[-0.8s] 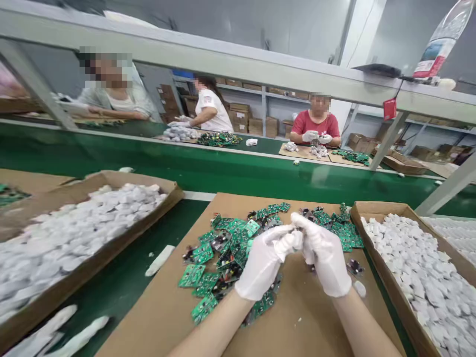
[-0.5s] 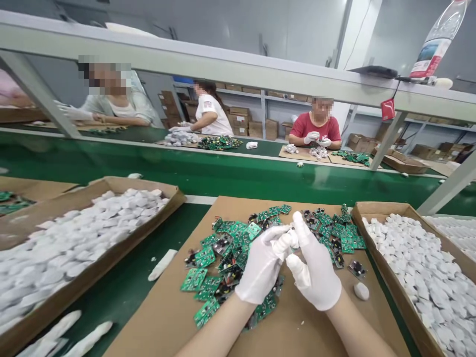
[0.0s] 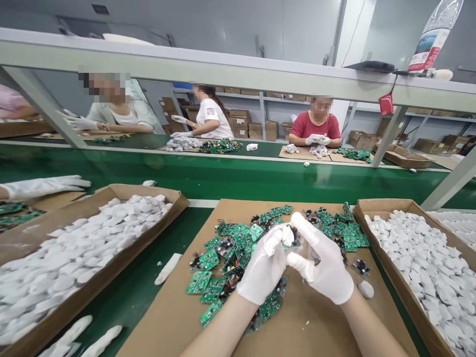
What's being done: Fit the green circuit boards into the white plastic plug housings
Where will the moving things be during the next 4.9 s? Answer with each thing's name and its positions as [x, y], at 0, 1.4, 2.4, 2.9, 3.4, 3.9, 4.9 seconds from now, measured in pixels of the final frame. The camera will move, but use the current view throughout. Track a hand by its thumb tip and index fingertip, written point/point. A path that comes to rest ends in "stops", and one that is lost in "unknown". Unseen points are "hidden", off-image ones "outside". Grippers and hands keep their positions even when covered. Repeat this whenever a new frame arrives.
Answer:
green circuit board: [293, 237] [295, 237] [290, 242] [288, 240] [297, 245] [293, 252] [294, 249]
white plastic plug housing: hidden [320, 237] hidden hidden [307, 248] [294, 248] [297, 247]
left hand: [285, 230]/[286, 243] [286, 228]/[293, 235] [288, 233]/[289, 252] [285, 232]/[291, 247] [300, 241]/[294, 251] [297, 233]/[287, 256] [292, 235]/[288, 262]
right hand: [291, 254]/[297, 217] [319, 224]/[329, 204] [303, 245]/[295, 228] [295, 262]/[293, 232] [289, 254]/[299, 217] [288, 256]/[295, 220] [299, 248]/[297, 227]

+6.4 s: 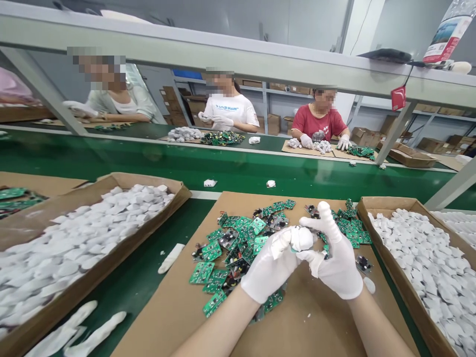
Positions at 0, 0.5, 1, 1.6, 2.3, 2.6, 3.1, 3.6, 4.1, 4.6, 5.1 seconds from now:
green circuit board: [297, 247] [298, 253] [292, 259] [291, 251] [294, 257] [296, 253] [296, 252] [303, 258] [298, 253] stops
white plastic plug housing: [301, 238] [302, 242] [297, 255] [296, 262] [299, 247] [302, 245] [299, 242] [307, 249] [303, 245] [300, 247] [302, 243]
left hand: [295, 232]/[294, 251] [292, 243]/[311, 230] [290, 252]/[308, 237] [276, 270]/[303, 247] [286, 239]/[302, 244] [295, 232]/[295, 254] [292, 231]/[298, 249] [301, 236]/[303, 255] [296, 230]/[297, 250] [297, 229]/[294, 246] [283, 226]/[299, 242]
right hand: [301, 246]/[307, 211] [298, 254]/[310, 221] [291, 268]/[312, 229] [288, 278]/[308, 239] [292, 265]/[306, 221] [297, 255]/[295, 229] [304, 265]/[301, 216] [302, 255]/[292, 232] [293, 262]/[300, 212] [289, 255]/[281, 226] [299, 248]/[300, 218]

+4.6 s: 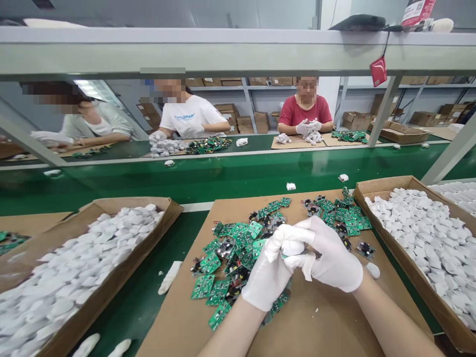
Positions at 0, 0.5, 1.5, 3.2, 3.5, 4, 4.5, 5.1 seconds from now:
white plastic plug housing: [293, 247] [294, 244] hidden [332, 193] stops
green circuit board: hidden hidden hidden [294, 218] [289, 219] [292, 232] [302, 229] [295, 226]
white plastic plug housing: hidden hidden hidden [370, 181] [315, 205] [306, 241] [319, 232] [325, 226]
left hand: [286, 230]/[288, 247] [270, 230]/[293, 242] [288, 233]/[289, 217] [294, 227]/[296, 208] [290, 224]/[293, 209] [295, 219]/[292, 227] [301, 222]/[300, 225] [288, 218]/[298, 212]
right hand: [283, 257]/[266, 231] [291, 249]/[283, 220] unknown

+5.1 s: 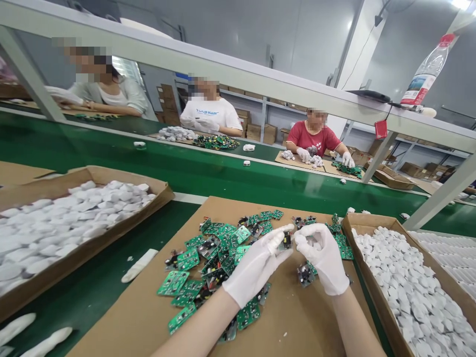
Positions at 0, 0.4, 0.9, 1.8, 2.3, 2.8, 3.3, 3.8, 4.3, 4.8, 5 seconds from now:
green circuit board: [287, 240] [287, 241] [289, 244] [284, 243] [286, 243] [288, 248] [292, 252] [293, 251] [291, 252] [294, 256] [294, 259]
white plastic plug housing: [315, 246] [313, 249] hidden hidden hidden [303, 251] [296, 260] [295, 260] [293, 260] [296, 263] [297, 265]
left hand: [284, 230]/[292, 227] [285, 233]/[292, 225] [291, 236]/[296, 227] [285, 235]/[291, 229] [285, 236]/[289, 228] [291, 240]/[297, 230] [295, 250]/[301, 247] [294, 252]/[304, 260] [290, 250]/[303, 250] [296, 258]/[306, 253] [299, 260]/[305, 256]
right hand: [296, 241]/[302, 233] [294, 243]/[294, 237] [300, 242]/[292, 237] [289, 261]/[287, 235] [297, 239]/[286, 237] [291, 244]/[295, 222] [292, 244]/[286, 231] [298, 242]/[286, 234] [308, 241]/[285, 235] [298, 243]/[285, 238] [298, 242]/[286, 237]

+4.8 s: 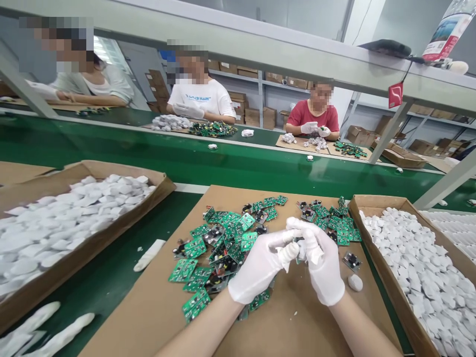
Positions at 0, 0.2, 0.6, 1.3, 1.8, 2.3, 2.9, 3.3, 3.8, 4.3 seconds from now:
green circuit board: [298, 243] [299, 246] [299, 256] [298, 254] [297, 259] [298, 259] [298, 259] [295, 251] [289, 254] [290, 262]
left hand: [301, 245]/[311, 239] [304, 247]/[310, 241] [298, 237]/[310, 241] [301, 239]/[311, 241] [300, 244]/[301, 262] [305, 242]/[306, 263] [301, 241]/[304, 255] [300, 234]/[299, 258] [296, 236]/[285, 261] [293, 242]/[286, 266]
right hand: [303, 229]/[288, 224] [303, 229]/[289, 224] [308, 227]/[289, 222] [308, 229]/[293, 219] [303, 227]/[286, 226] [302, 231]/[285, 228] [302, 235]/[282, 226] [307, 237]/[284, 217] [282, 262]/[295, 216] [280, 267]/[277, 232]

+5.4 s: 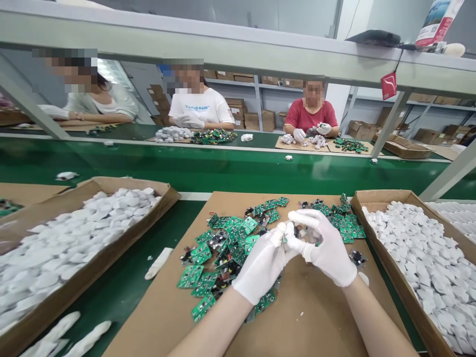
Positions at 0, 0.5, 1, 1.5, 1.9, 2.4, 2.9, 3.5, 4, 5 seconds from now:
green circuit board: [286, 240] [288, 245] [292, 235] [291, 232] [288, 233] [287, 234] [284, 230] [286, 232] [292, 239] [289, 247]
white plastic plug housing: [310, 235] [309, 242] [318, 229] [312, 229] hidden hidden hidden [301, 230] [302, 242] [294, 248]
left hand: [287, 223]/[288, 238] [300, 235]/[286, 258] [281, 224]/[292, 230] [284, 222]/[284, 233] [285, 225]/[289, 243] [282, 225]/[297, 222] [281, 225]/[287, 234] [279, 224]/[285, 237] unknown
right hand: [289, 240]/[287, 218] [288, 253]/[282, 228] [316, 229]/[313, 196] [300, 234]/[302, 224] [294, 238]/[296, 228] [301, 237]/[295, 225] [292, 247]/[287, 222] [288, 246]/[298, 208] [291, 243]/[296, 211] [294, 247]/[293, 222]

